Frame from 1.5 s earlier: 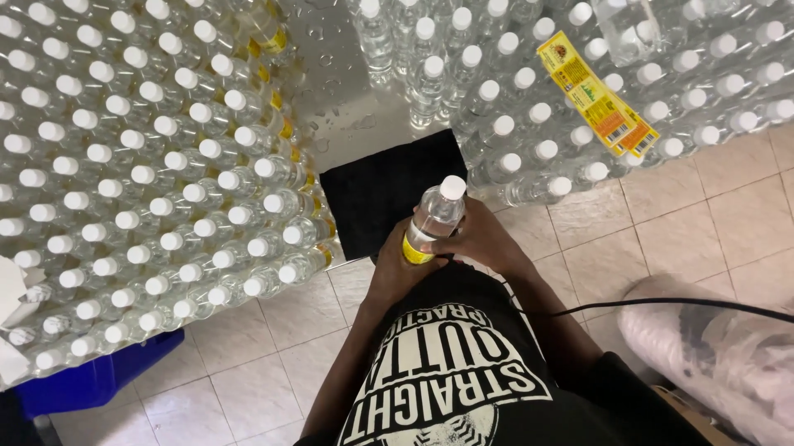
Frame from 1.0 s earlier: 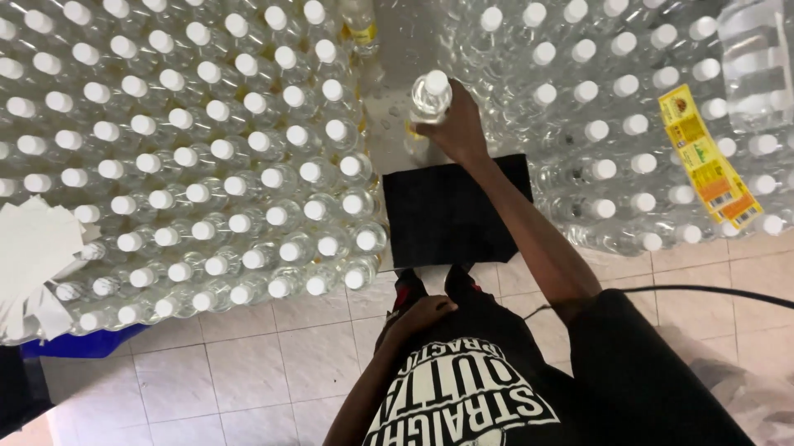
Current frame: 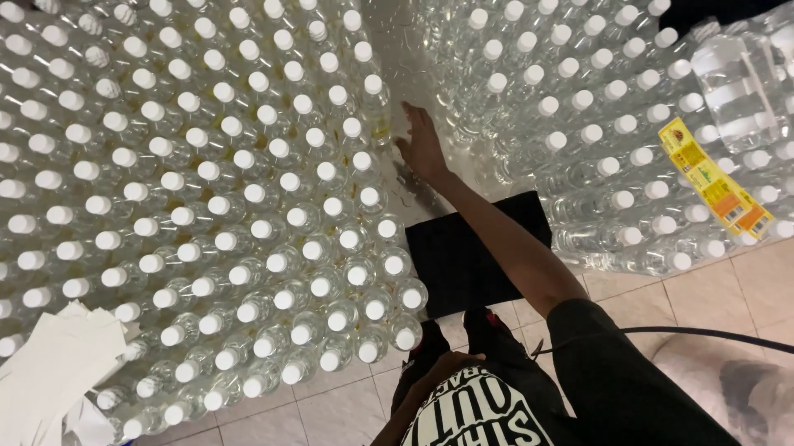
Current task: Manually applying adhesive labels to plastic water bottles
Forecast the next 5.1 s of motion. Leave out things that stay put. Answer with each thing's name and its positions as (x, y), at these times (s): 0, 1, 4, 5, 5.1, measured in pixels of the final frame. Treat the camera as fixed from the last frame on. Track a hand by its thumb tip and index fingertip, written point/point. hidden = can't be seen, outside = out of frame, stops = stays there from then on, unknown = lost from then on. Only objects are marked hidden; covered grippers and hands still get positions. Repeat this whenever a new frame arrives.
clear water bottle with white cap: hidden (517, 213) (539, 263) stops
left hand: (485, 361)/(474, 368) (481, 358)/(483, 352) (575, 321)/(568, 308) (606, 338)/(607, 330) (609, 316)/(610, 302)
right hand: (395, 137)/(404, 101) (519, 194)/(550, 174) outside (750, 193)/(744, 181) (749, 202)/(749, 191)

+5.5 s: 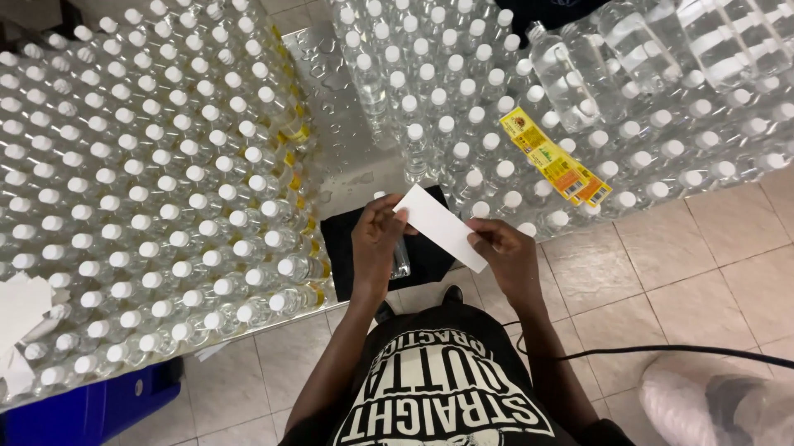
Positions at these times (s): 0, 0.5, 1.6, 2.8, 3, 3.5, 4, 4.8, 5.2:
yellow adhesive label: (442, 228) (447, 236) (431, 242) (440, 230) (436, 241) (408, 233) (388, 219) (395, 224) (375, 233)
white label backing strip: hidden hidden hidden hidden (420, 251) (381, 243) (193, 250) outside hidden
left hand: (401, 214)/(398, 197) (428, 233)/(428, 223) (400, 225)/(402, 224) (428, 251)/(429, 233) (409, 247)/(419, 237) (359, 239)/(369, 233) (130, 284)/(139, 279) (39, 353)/(23, 344) (374, 254)/(363, 233)
right hand: (470, 237)/(470, 223) (434, 239)/(444, 212) (453, 255)/(453, 251) (439, 244)/(432, 238) (431, 248)/(426, 243) (419, 245)/(415, 241) (446, 218)/(452, 219) (437, 225)/(435, 218) (399, 233)/(397, 229)

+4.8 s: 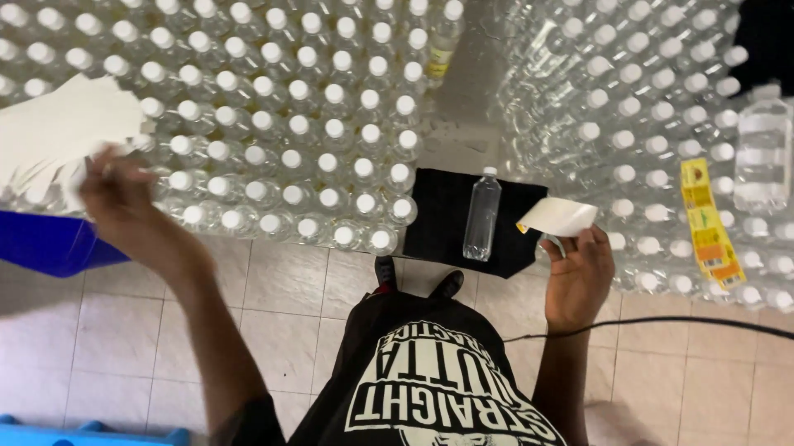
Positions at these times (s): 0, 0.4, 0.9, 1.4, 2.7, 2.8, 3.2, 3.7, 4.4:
yellow adhesive label: (558, 217) (524, 214) (511, 205) (508, 223) (476, 228) (476, 228) (476, 228) (473, 229) (485, 228)
left hand: (135, 179)/(120, 161) (502, 231)/(503, 206) (503, 211)/(498, 209) (504, 227)/(487, 219) (470, 228)/(461, 230) (471, 228)/(462, 230) (471, 228)/(462, 231) (469, 229)/(460, 237) (479, 233)/(467, 235)
right hand: (585, 235)/(583, 226) (547, 225)/(542, 219) (537, 257)/(516, 249) (528, 233)/(521, 232) (490, 230)/(489, 232) (491, 230)/(490, 232) (491, 230)/(489, 233) (486, 232)/(488, 232) (495, 232)/(505, 228)

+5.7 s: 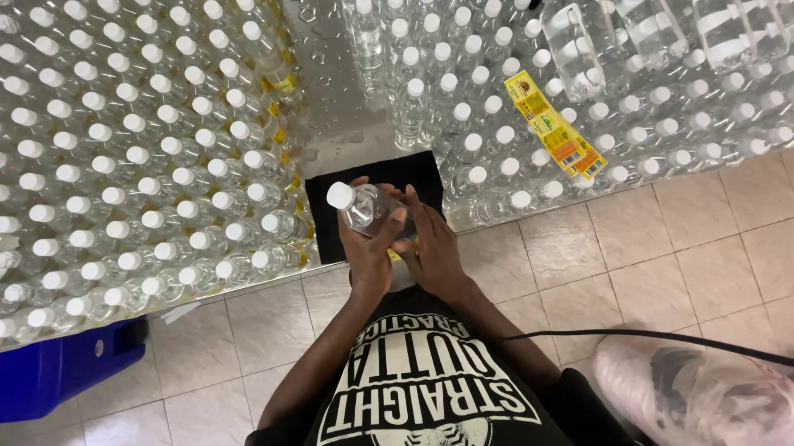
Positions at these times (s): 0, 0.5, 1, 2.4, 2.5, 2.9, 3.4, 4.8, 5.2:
clear water bottle with white cap: (375, 217) (394, 222) (480, 211) (448, 200) (439, 199) (403, 190) (345, 119) (279, 90) (279, 90)
yellow adhesive label: (397, 251) (419, 254) (418, 226) (409, 221) (403, 220) (375, 211) (333, 139) (293, 110) (293, 110)
left hand: (405, 209)/(362, 179) (425, 220)/(387, 178) (516, 231)/(479, 173) (415, 235)/(392, 196) (410, 233)/(390, 195) (375, 215)/(368, 181) (371, 230)/(353, 195) (331, 182)/(353, 169) (350, 188)/(385, 180)
right hand: (392, 245)/(410, 190) (432, 260)/(424, 203) (455, 245)/(486, 192) (431, 231)/(441, 175) (427, 230)/(435, 173) (406, 225)/(407, 170) (331, 140)/(357, 102) (329, 197)/(332, 170) (367, 167)/(374, 137)

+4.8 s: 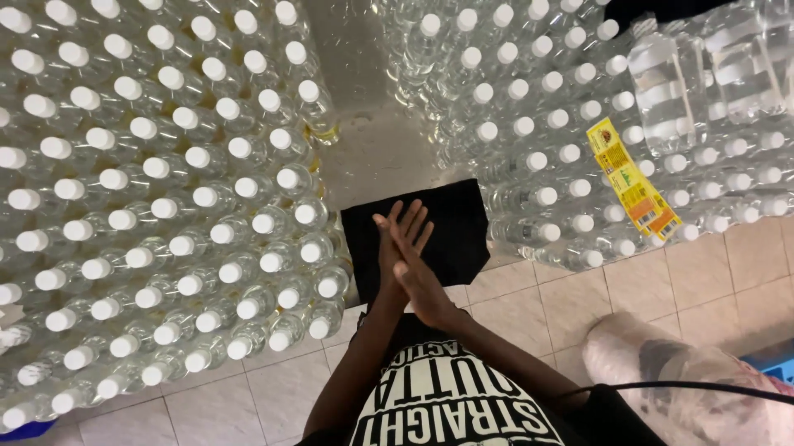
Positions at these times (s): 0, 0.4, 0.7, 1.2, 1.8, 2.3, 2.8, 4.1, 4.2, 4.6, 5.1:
clear water bottle with white cap: (469, 145) (469, 145) (469, 145) (457, 178) (426, 236) stops
yellow adhesive label: (630, 181) (630, 181) (630, 181) (630, 181) (630, 181) (630, 181) (625, 171) (514, 295) (517, 284) (513, 257) (523, 281)
left hand: (377, 221)/(395, 201) (410, 242)/(439, 223) (429, 270)/(439, 252) (410, 270)/(409, 257) (390, 266)/(398, 252) (405, 263)/(416, 284) (456, 278)/(479, 299) (500, 267)/(497, 255) (510, 269)/(506, 257) (475, 237)/(472, 221) (532, 262)/(517, 229)
right hand: (397, 262)/(389, 219) (424, 213)/(431, 178) (451, 157)/(497, 122) (442, 187)/(485, 160) (403, 213)/(426, 191) (582, 201)/(588, 185) (623, 187)/(620, 178) (516, 271)/(514, 261) (524, 266)/(523, 261) (542, 277)/(536, 268) (545, 266)/(541, 253)

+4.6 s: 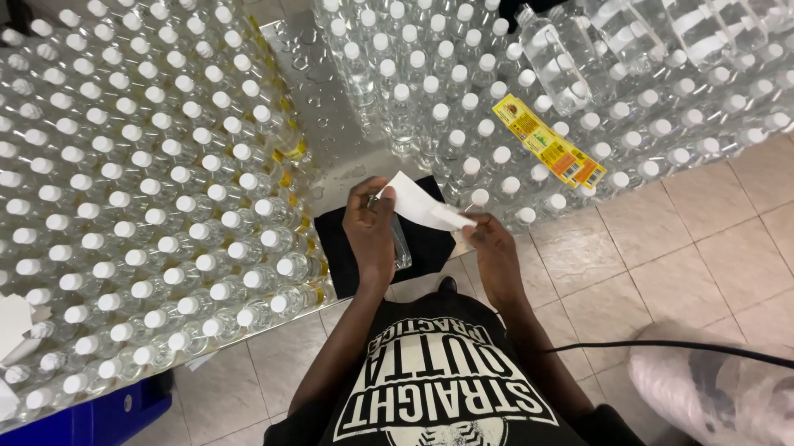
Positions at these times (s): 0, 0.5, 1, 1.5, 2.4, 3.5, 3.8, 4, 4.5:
yellow adhesive label: (426, 207) (432, 223) (448, 191) (387, 207) (385, 208) (374, 224) (390, 234) (393, 241) (392, 242)
white label backing strip: hidden hidden (425, 212) (334, 219) outside hidden hidden hidden hidden
left hand: (387, 192)/(382, 180) (436, 205)/(416, 177) (433, 226)/(423, 193) (306, 226)/(327, 219) outside (364, 224)/(361, 221) (377, 234)/(368, 233) (379, 242)/(375, 243) (382, 245)/(378, 253)
right hand: (465, 228)/(462, 222) (456, 211)/(454, 202) (436, 210)/(436, 203) (418, 210)/(414, 202) (423, 201)/(425, 194) (393, 272)/(386, 272) (412, 241)/(406, 243) (412, 235)/(414, 237) (404, 234)/(411, 235)

